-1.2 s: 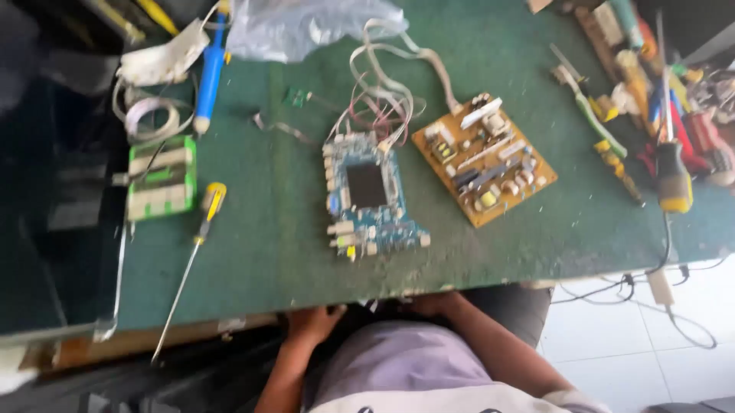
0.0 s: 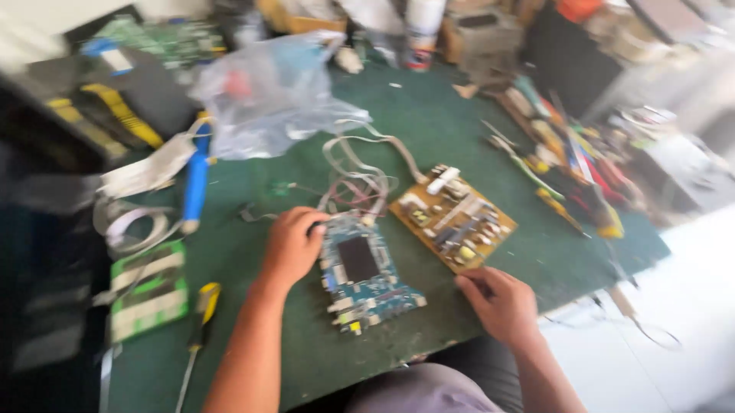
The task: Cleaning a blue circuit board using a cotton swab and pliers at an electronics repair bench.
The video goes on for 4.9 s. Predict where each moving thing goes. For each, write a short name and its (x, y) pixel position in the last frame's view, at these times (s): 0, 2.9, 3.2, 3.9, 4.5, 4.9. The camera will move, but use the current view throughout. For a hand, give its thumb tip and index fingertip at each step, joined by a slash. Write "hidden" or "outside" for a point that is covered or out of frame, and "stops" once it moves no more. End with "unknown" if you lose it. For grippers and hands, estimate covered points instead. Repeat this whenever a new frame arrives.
blue circuit board: (361, 268) (345, 252) stops
yellow-brown power supply board: (452, 220) (454, 209) (449, 211) (422, 221) stops
gray analog multimeter: hidden outside (642, 284) (531, 218) (494, 187) (488, 186)
left hand: (316, 229)/(325, 217) (438, 248)/(434, 245) (442, 245)/(431, 247) (380, 242)/(377, 238) (317, 238)/(292, 212) (312, 237)/(297, 206)
right hand: (459, 281)/(461, 279) outside (685, 361)/(711, 333) (561, 273)/(579, 254) (516, 230)/(535, 217) (513, 226)/(530, 212)

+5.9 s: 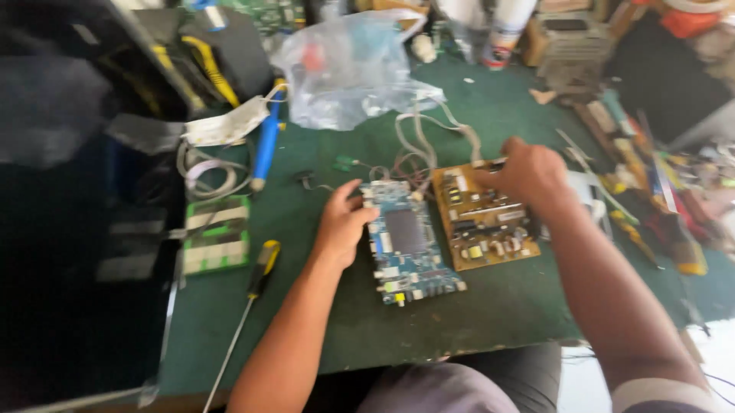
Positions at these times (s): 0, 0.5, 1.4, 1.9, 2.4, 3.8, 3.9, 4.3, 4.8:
blue circuit board: (405, 241) (388, 227) (418, 201) (423, 206) (422, 203) (419, 206) (419, 207) (415, 211) (412, 210)
yellow-brown power supply board: (485, 215) (464, 163) (463, 154) stops
left hand: (377, 207)/(357, 177) (348, 199)/(341, 179) (381, 167)/(384, 159) (376, 178)/(383, 159) (381, 177)/(379, 159) (401, 198)/(397, 168) (396, 187)/(401, 176) (386, 186)/(397, 186) (381, 184)/(384, 194)
right hand: (470, 174)/(509, 154) (448, 130)/(479, 115) (443, 188)/(441, 195) (446, 191)/(447, 185) (448, 189)/(450, 186) (454, 198)/(452, 201) (453, 198)/(451, 201) (449, 199)/(452, 204) (439, 214)/(453, 204)

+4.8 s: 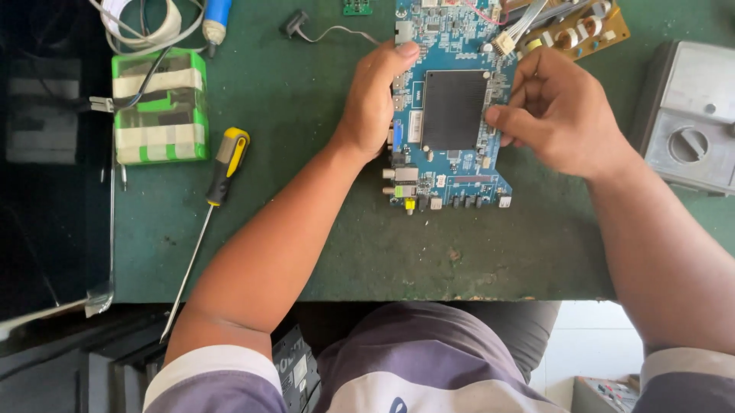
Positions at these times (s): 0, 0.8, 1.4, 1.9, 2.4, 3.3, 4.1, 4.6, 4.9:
blue circuit board: (450, 108) (449, 108) (449, 109) (450, 107) (440, 113) (442, 103) (449, 99) (455, 96) (452, 93)
green and white toothbrush: hidden hidden hidden hidden hidden hidden (539, 121) (539, 115) (540, 102)
left hand: (404, 51)/(408, 70) (409, 52)/(427, 58) (428, 78)/(437, 55) (434, 76)/(439, 47) (423, 84)/(435, 37) (421, 71)/(426, 47) (428, 65)/(432, 41) stops
right hand: (490, 114)/(518, 100) (489, 111)/(515, 102) (489, 111)/(517, 105) (497, 109)/(510, 100) outside outside (538, 130)/(546, 113) (533, 130)/(546, 107) (534, 115)/(549, 92)

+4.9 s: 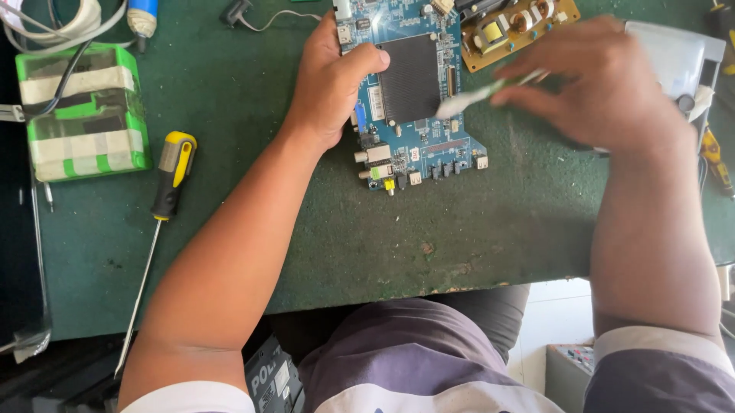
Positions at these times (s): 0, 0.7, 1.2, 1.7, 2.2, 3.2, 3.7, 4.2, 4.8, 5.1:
blue circuit board: (407, 83) (405, 87) (409, 87) (412, 87) (421, 94) (384, 102) (362, 87) (331, 78) (345, 67) (353, 69)
green and white toothbrush: (494, 89) (504, 121) stops
left hand: (381, 53)/(379, 30) (375, 55)/(380, 18) (378, 58)/(386, 22) (378, 52)/(391, 33) (377, 42)/(378, 5) (377, 41)/(426, 4) (317, 10)/(435, 10) outside/(400, 11) outside outside
right hand: (489, 103)/(501, 79) (492, 74)/(495, 64) (450, 103)/(474, 111) (459, 95)/(473, 102) (481, 127)/(445, 77) (594, 52)/outside outside outside outside outside

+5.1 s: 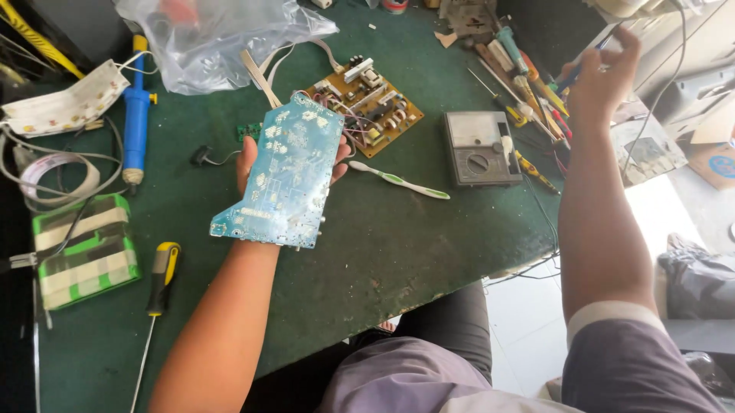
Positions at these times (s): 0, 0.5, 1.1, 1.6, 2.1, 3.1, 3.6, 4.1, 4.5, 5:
blue circuit board: (287, 174) (298, 183) (294, 183) (300, 204) (291, 202) (294, 203) (292, 204) (296, 210) stops
blue-handled cutting pliers: (583, 63) (386, 95) (350, 141) (338, 154) (338, 157) (341, 154) (337, 157) (336, 162) (337, 162) (353, 152)
left hand: (248, 136)/(329, 123) (264, 146)/(331, 141) (273, 144)/(311, 131) (298, 151)/(337, 160) (289, 149)/(315, 158) (293, 154)/(304, 165) (290, 151)/(297, 166) (294, 160)/(307, 162) stops
right hand: (593, 58)/(611, 33) (409, 79)/(381, 83) (362, 145)/(337, 128) (337, 173)/(336, 143) (340, 165)/(337, 147) (340, 167)/(339, 151) (338, 170)/(337, 152) (337, 170)/(337, 156) (339, 172)/(337, 153) (351, 162)/(357, 140)

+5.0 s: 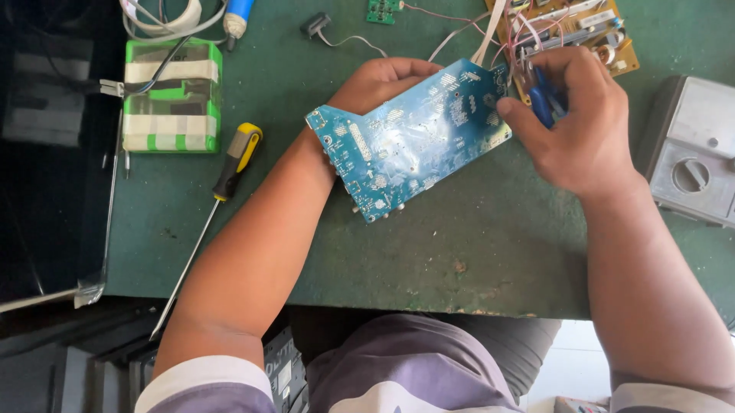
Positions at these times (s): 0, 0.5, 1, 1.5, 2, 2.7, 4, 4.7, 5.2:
blue circuit board: (410, 138) (410, 136) (402, 143) (403, 151) (454, 99) (452, 84) stops
blue-handled cutting pliers: (536, 92) (538, 87) (515, 123) (480, 143) (528, 114) (505, 116) (476, 131) stops
left hand: (432, 78)/(448, 76) (429, 80)/(446, 79) (437, 62)/(457, 65) (436, 123)/(453, 65) (380, 31)/(481, 89) (418, 99)/(435, 85) (420, 101)/(433, 90) stops
right hand: (508, 101)/(536, 70) (499, 112)/(529, 77) (464, 163)/(509, 96) (447, 190)/(485, 124) (465, 160)/(536, 92) (487, 123)/(496, 79) (466, 138)/(476, 113) (471, 140)/(479, 114) (473, 137)/(484, 111)

